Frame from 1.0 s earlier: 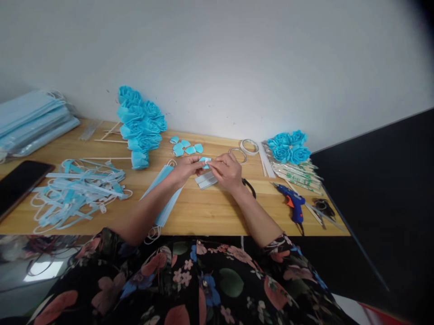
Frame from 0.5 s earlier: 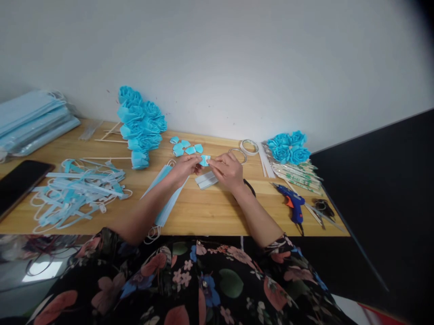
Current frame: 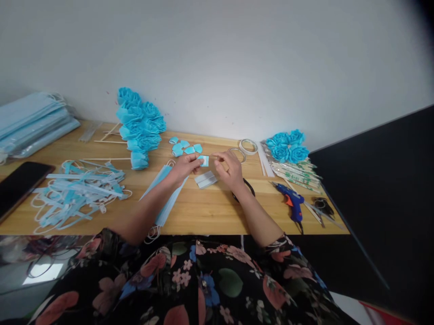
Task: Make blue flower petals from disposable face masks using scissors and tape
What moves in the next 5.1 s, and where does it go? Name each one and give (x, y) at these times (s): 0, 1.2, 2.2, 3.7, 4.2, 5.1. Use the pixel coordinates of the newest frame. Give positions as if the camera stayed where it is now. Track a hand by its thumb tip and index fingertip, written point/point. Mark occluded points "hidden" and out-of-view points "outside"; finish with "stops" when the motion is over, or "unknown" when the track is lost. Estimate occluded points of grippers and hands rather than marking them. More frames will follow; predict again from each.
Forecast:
right hand: (214, 162)/(209, 158) (214, 159)/(218, 143) (215, 160)/(216, 144) (218, 158)/(218, 142) (212, 161)/(213, 162) (210, 163)/(211, 167)

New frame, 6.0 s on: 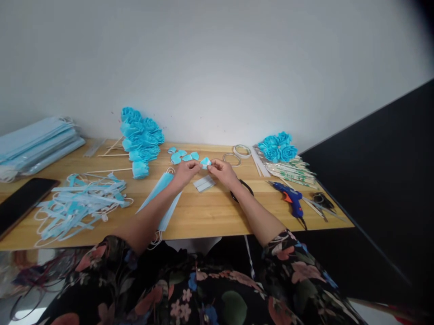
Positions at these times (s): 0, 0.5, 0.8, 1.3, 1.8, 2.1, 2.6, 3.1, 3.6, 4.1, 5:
blue face mask with ear loops: (161, 200) (161, 200) (161, 200) (161, 200) (161, 200) (161, 200) (161, 200) (161, 200) (161, 200) (161, 200) (170, 190)
left hand: (203, 165)/(199, 171) (204, 163)/(200, 166) (204, 164)/(198, 169) (206, 168)/(202, 171) (202, 162)/(199, 167) (206, 162)/(201, 167) (203, 162)/(197, 169) (206, 164)/(201, 174) (208, 172)/(202, 175) (166, 132)/(166, 132) (179, 185)/(182, 181)
right hand: (207, 166)/(208, 169) (207, 165)/(210, 170) (210, 162)/(208, 168) (210, 160)/(210, 168) (210, 161)/(207, 158) (207, 166)/(204, 158) (206, 168)/(203, 157) (208, 163)/(206, 155) (208, 164)/(206, 161) (213, 161)/(209, 155) (206, 178)/(209, 180)

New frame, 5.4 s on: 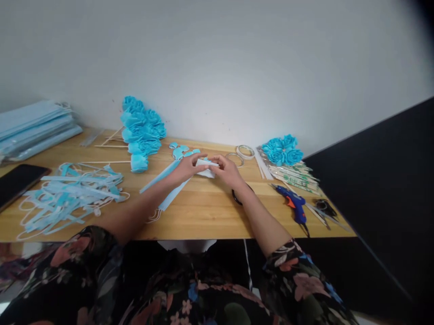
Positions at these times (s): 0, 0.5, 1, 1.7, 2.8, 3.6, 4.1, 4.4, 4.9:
pale rectangular piece of mask fabric: (205, 168) (207, 168) (219, 157) (205, 172) (200, 160) stops
left hand: (208, 165)/(207, 157) (206, 165)/(203, 167) (195, 167)/(195, 171) (209, 169)/(206, 174) (202, 162)/(202, 164) (205, 165)/(204, 163) (203, 167)/(204, 162) (201, 163)/(201, 155) (197, 161)/(197, 151)
right hand: (209, 167)/(207, 161) (208, 164)/(207, 164) (225, 151)/(222, 157) (207, 165)/(206, 167) (209, 163)/(208, 164) (209, 165)/(209, 165) (207, 166)/(207, 153) (206, 167)/(204, 157) (206, 169)/(202, 159)

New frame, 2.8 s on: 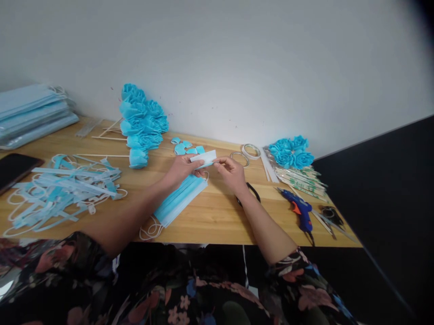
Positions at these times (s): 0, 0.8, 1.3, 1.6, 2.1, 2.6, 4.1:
pale rectangular piece of mask fabric: (204, 159) (204, 160) (206, 162) (206, 160) (207, 160) (214, 173) (217, 193)
thin roll of white tape: (239, 159) (239, 159) (239, 159) (239, 159) (239, 159) (240, 158) (221, 171)
left hand: (206, 162)/(206, 163) (208, 164)/(208, 163) (207, 166)/(208, 161) (204, 162)/(205, 153) (201, 160)/(201, 149) (208, 172)/(211, 163) (210, 174)/(206, 180)
right hand: (214, 163)/(212, 163) (213, 164)/(213, 164) (210, 166)/(211, 151) (210, 167)/(208, 155) (209, 169)/(206, 157) (237, 153)/(233, 147) (245, 176)/(239, 171)

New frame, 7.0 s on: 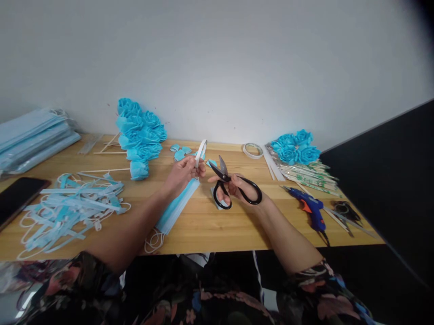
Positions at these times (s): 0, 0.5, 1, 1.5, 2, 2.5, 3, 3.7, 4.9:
thin roll of white tape: (201, 153) (215, 161) (216, 163) (216, 159) (208, 158) (209, 160) (213, 164) (213, 161) (207, 157)
black-handled scissors: (229, 182) (224, 186) (224, 186) (226, 184) (225, 194) (225, 184) (225, 183) (230, 177) (225, 185)
left hand: (196, 159)/(202, 163) (210, 174)/(210, 173) (212, 178)/(212, 175) (213, 173)/(206, 186) (202, 161)/(199, 174) (204, 166)/(203, 177) (207, 170)/(203, 181) (211, 170)/(211, 179) (200, 158)/(202, 172)
right hand: (233, 175)/(209, 184) (223, 184)/(207, 189) (224, 184)/(208, 190) (228, 181)/(207, 188) (224, 203)/(201, 195) (222, 183)/(206, 187) (221, 182)/(207, 186) (226, 172)/(214, 179) (232, 190)/(207, 187)

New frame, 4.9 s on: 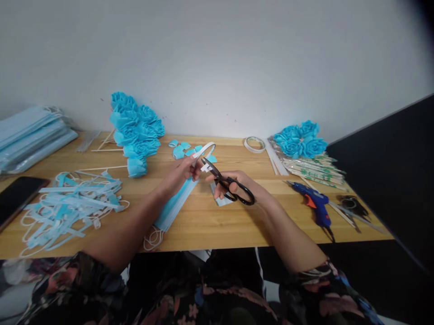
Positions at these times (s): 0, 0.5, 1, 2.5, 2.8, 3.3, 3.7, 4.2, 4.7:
thin roll of white tape: (205, 152) (206, 153) (211, 158) (206, 153) (206, 153) (207, 152) (202, 148) (199, 149) (204, 154)
left hand: (198, 153)/(200, 168) (200, 156)/(203, 169) (204, 163)/(204, 176) (200, 152)/(197, 172) (194, 152)/(197, 175) (198, 156)/(203, 167) (200, 156)/(203, 155) (192, 148)/(200, 162) (194, 156)/(206, 166)
right hand: (231, 187)/(206, 183) (230, 179)/(209, 187) (224, 181)/(208, 188) (239, 196)/(206, 184) (235, 177)/(208, 186) (234, 177)/(209, 187) (237, 171)/(212, 183) (235, 171)/(210, 181) (225, 180)/(208, 190)

